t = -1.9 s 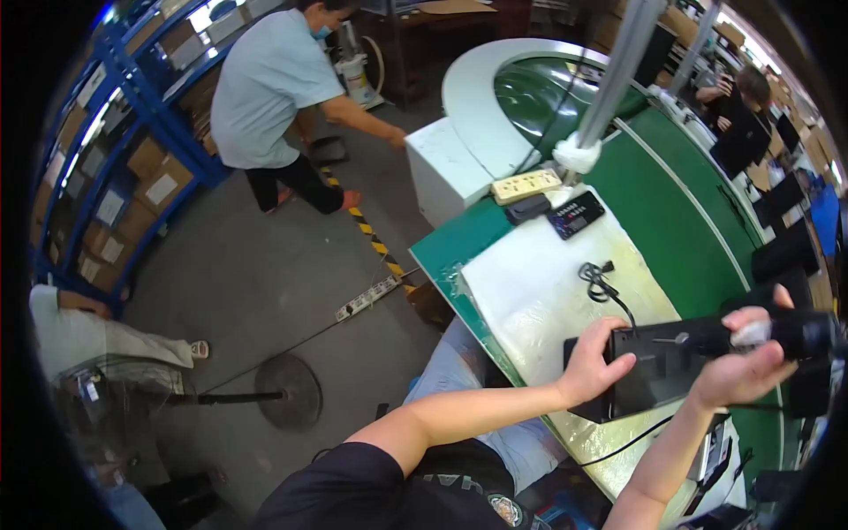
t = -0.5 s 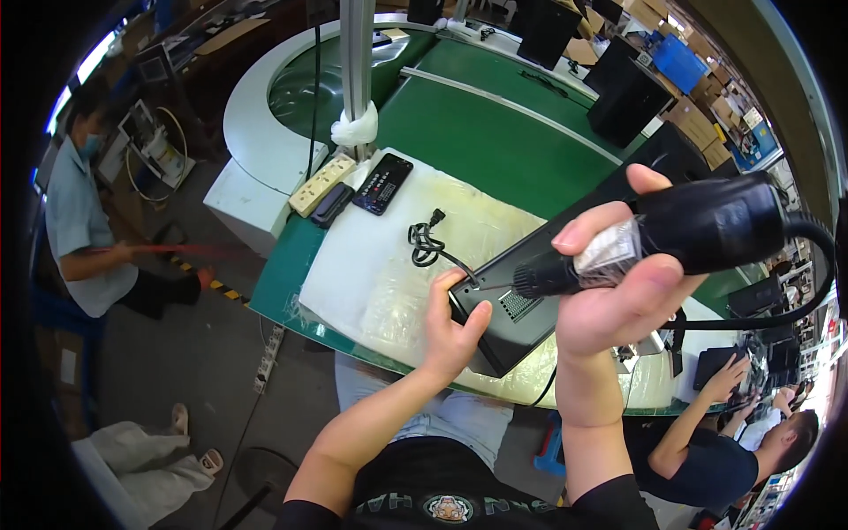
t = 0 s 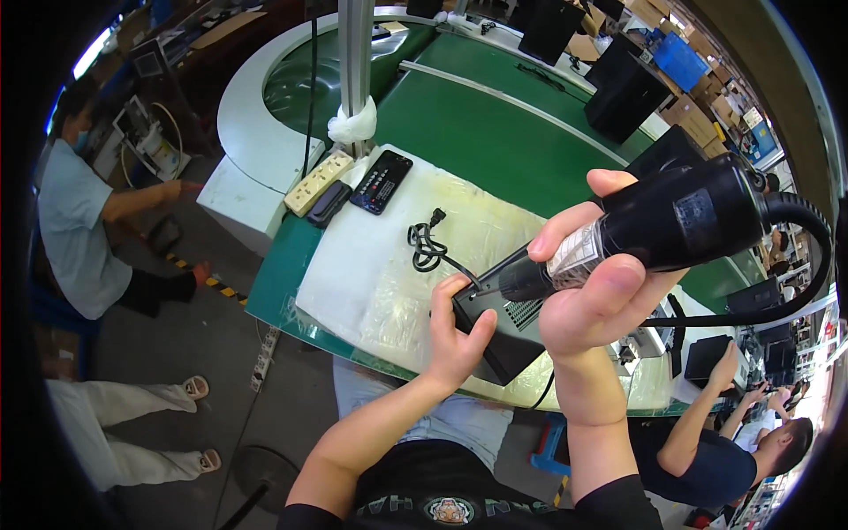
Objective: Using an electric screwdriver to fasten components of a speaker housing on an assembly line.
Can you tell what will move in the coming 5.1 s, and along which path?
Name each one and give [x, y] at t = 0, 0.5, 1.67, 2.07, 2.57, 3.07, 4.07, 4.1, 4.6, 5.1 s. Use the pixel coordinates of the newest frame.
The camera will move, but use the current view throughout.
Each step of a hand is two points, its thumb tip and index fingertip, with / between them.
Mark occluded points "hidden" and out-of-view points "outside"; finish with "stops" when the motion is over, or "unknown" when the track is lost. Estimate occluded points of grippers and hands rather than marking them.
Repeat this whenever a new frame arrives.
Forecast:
black corded electric screwdriver: [623, 236] [643, 255] hidden [643, 350] [567, 370] [565, 377] [562, 375] stops
black speaker housing with power cord: [530, 307] [543, 282] [532, 295] [536, 292] [538, 244] [586, 166] [600, 147] [600, 146] [605, 148] [614, 150]
left hand: [491, 314]/[466, 282] [496, 319]/[471, 284] [501, 323]/[479, 268] [485, 338]/[469, 276] [525, 324]/[505, 291] [575, 176]/[576, 188] [605, 117]/[594, 142] [608, 113]/[597, 140] [625, 127]/[617, 111] [630, 115]/[644, 108]
right hand: [647, 279]/[665, 168] [649, 295]/[612, 187] unknown

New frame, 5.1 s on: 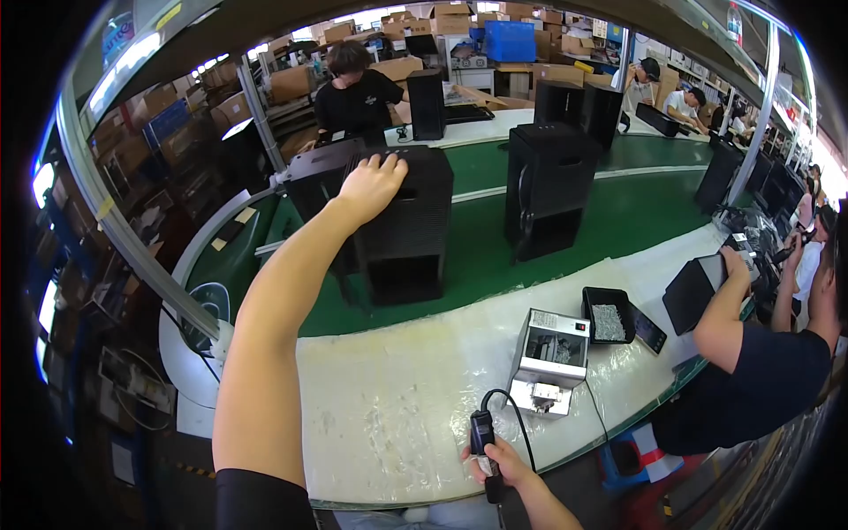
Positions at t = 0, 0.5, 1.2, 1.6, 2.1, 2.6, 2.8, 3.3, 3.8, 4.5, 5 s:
black corded electric screwdriver: [486, 450] [480, 457] [484, 459] [481, 459] [466, 455] [460, 383] [478, 403] [468, 403] stops
black speaker housing with power cord: [404, 223] [470, 221] [487, 219] stops
black speaker housing with power cord: [321, 185] [321, 185] [321, 185] [321, 185] [321, 185] [321, 185] [321, 185] [321, 185] [321, 185] [388, 209] [347, 288]
left hand: [390, 181]/[398, 161] [442, 177]/[448, 159] [340, 379]/[343, 365] [321, 394]/[321, 387] [317, 389]/[317, 378] [314, 392]/[316, 383] [322, 401]/[324, 392] [325, 406]/[328, 401] [333, 263]/[334, 247] [389, 191]/[374, 187] [296, 242]/[299, 263]
right hand: [487, 447]/[472, 439] [472, 448]/[459, 443] [463, 433]/[452, 429] [461, 429]/[454, 426] [437, 431]/[448, 417] [448, 376]/[454, 363] [441, 379]/[445, 363] [387, 376]/[388, 368] [374, 379]/[373, 373] [373, 377]/[373, 372] [419, 412]/[423, 396]

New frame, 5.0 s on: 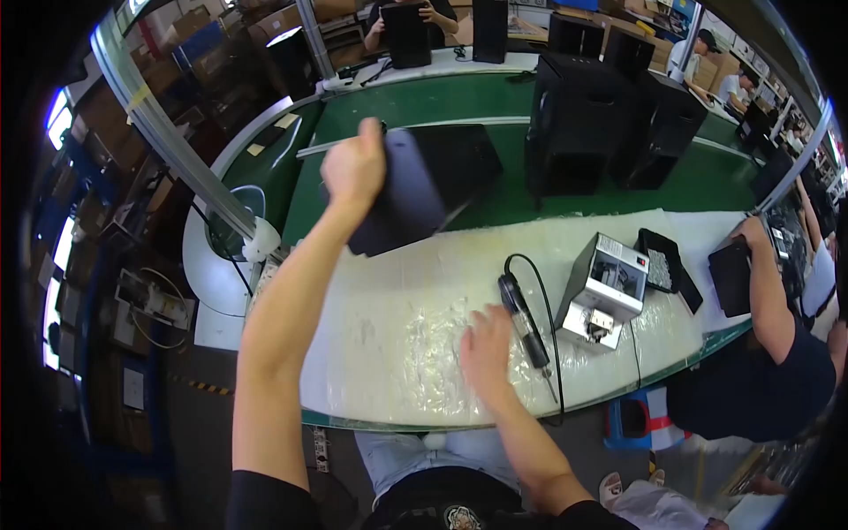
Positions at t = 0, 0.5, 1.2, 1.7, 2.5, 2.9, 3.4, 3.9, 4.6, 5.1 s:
black corded electric screwdriver: [523, 322] [535, 342] [665, 315] [656, 322] [581, 245] [571, 245] [545, 231] [676, 311] [698, 329] [342, 289]
black speaker housing with power cord: [421, 185] [378, 348] [410, 361] [399, 363] [402, 363] [401, 362] [404, 359] [405, 359] [421, 374] [423, 381]
left hand: [379, 127]/[374, 152] [254, 351]/[282, 345] [334, 282]/[339, 286] [490, 339]/[488, 298] [490, 340]/[490, 305] [492, 339]/[488, 306] [490, 339]/[489, 306] [345, 341]/[337, 319] [390, 365]/[377, 331] [392, 368]/[382, 334]
right hand: [475, 327]/[483, 310] [530, 353]/[553, 329] [656, 301]/[690, 299] [654, 308]/[685, 300] [599, 238]/[616, 189] [567, 241]/[603, 190] [516, 235]/[562, 192] [678, 296]/[701, 285] [749, 330]/[757, 235] [295, 309]/[370, 156]

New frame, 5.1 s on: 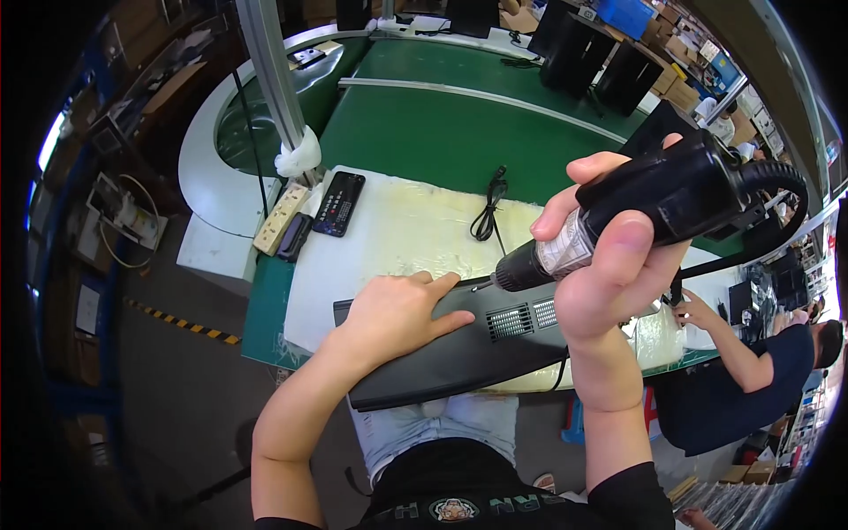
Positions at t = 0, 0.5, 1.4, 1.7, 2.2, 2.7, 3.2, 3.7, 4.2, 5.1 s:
black corded electric screwdriver: [616, 215] [575, 196] [701, 311] [680, 305] [810, 235] [728, 53] [709, 49] [703, 47] [706, 291] [661, 176]
black speaker housing with power cord: [470, 338] [466, 341] [430, 325] [426, 322] [485, 275] [494, 275] [495, 274] [492, 280] [439, 251] [466, 294]
left hand: [465, 319]/[451, 281] [465, 318]/[451, 280] [300, 300]/[327, 298] [307, 266]/[313, 257] [555, 239]/[528, 163] [565, 242]/[544, 171] [563, 244]/[541, 170] [557, 236]/[524, 172] [356, 163]/[403, 185] [458, 284]/[438, 248]
right hand: [648, 220]/[669, 124] [559, 218]/[600, 124] [706, 302]/[716, 304] [681, 297]/[697, 291] unknown

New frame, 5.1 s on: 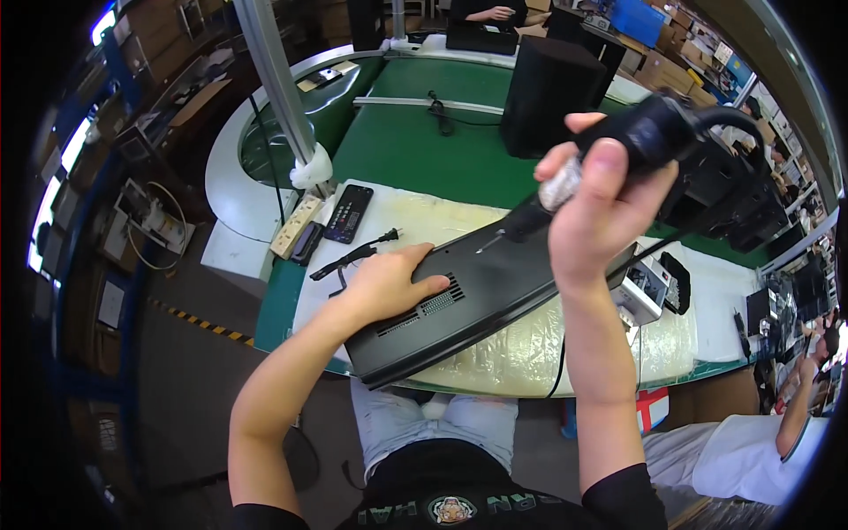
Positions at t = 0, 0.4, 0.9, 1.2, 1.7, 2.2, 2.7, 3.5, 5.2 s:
black corded electric screwdriver: [596, 162] [491, 142] [463, 142] [514, 138] [690, 309] [671, 293] [373, 186] [351, 197] [364, 174]
black speaker housing with power cord: [457, 298] [452, 304] [449, 306] [441, 304] [458, 294] [466, 293] [456, 299] stops
left hand: [442, 285]/[428, 253] [448, 286]/[435, 253] [446, 288]/[434, 258] [425, 283]/[418, 255] [348, 308]/[337, 277] [386, 311]/[369, 283] [393, 311]/[373, 284] [393, 311]/[374, 284] [384, 302]/[372, 284]
right hand: [611, 143]/[629, 121] [472, 134]/[504, 110] [435, 142]/[472, 105] [517, 122]/[547, 95] [696, 295]/[713, 297] [708, 288]/[718, 230] [355, 190]/[426, 78] [314, 229]/[402, 83] [333, 203]/[372, 140]

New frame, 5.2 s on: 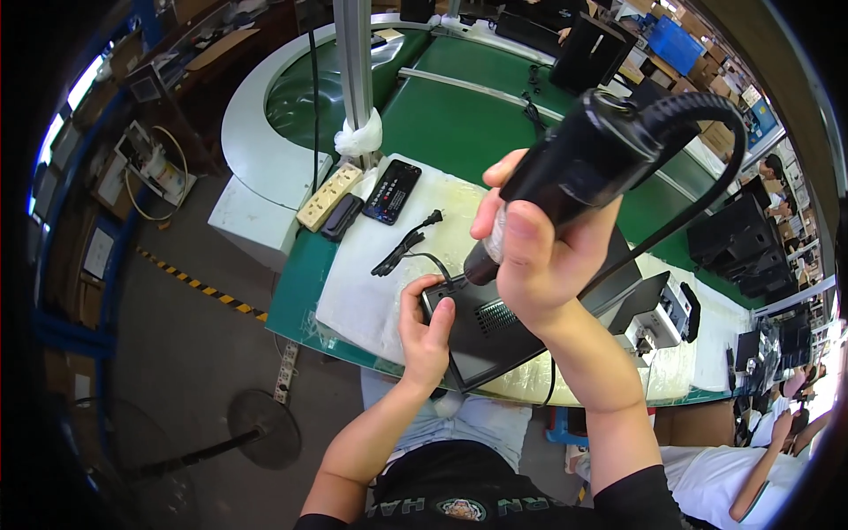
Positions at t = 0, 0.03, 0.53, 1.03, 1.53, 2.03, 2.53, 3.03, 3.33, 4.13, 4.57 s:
black corded electric screwdriver: [556, 179] [556, 177] [739, 320] [698, 334] [643, 232] [550, 187] [504, 177] [729, 327] [632, 338] [621, 318] [621, 318]
black speaker housing with power cord: [523, 311] [525, 313] [520, 293] [516, 294] [526, 307] [523, 312] [526, 306] [527, 296] [529, 228] [548, 116] [530, 106]
left hand: [450, 301]/[436, 278] [449, 300]/[435, 277] [428, 308]/[409, 270] [422, 313]/[406, 271] [454, 315]/[433, 276] [460, 317]/[439, 277] [458, 316]/[436, 276] [440, 355]/[436, 294] [490, 297]/[482, 276] [536, 64]/[521, 82] [506, 58]/[496, 70]
right hand: [520, 205]/[558, 139] [513, 205]/[559, 138] [748, 312]/[762, 307] [708, 325]/[717, 324] [715, 257]/[710, 136] [521, 214]/[569, 123] [453, 215]/[511, 140] [763, 331]/[767, 274] [639, 318]/[646, 306] [523, 325]/[534, 305] [508, 325]/[518, 311]

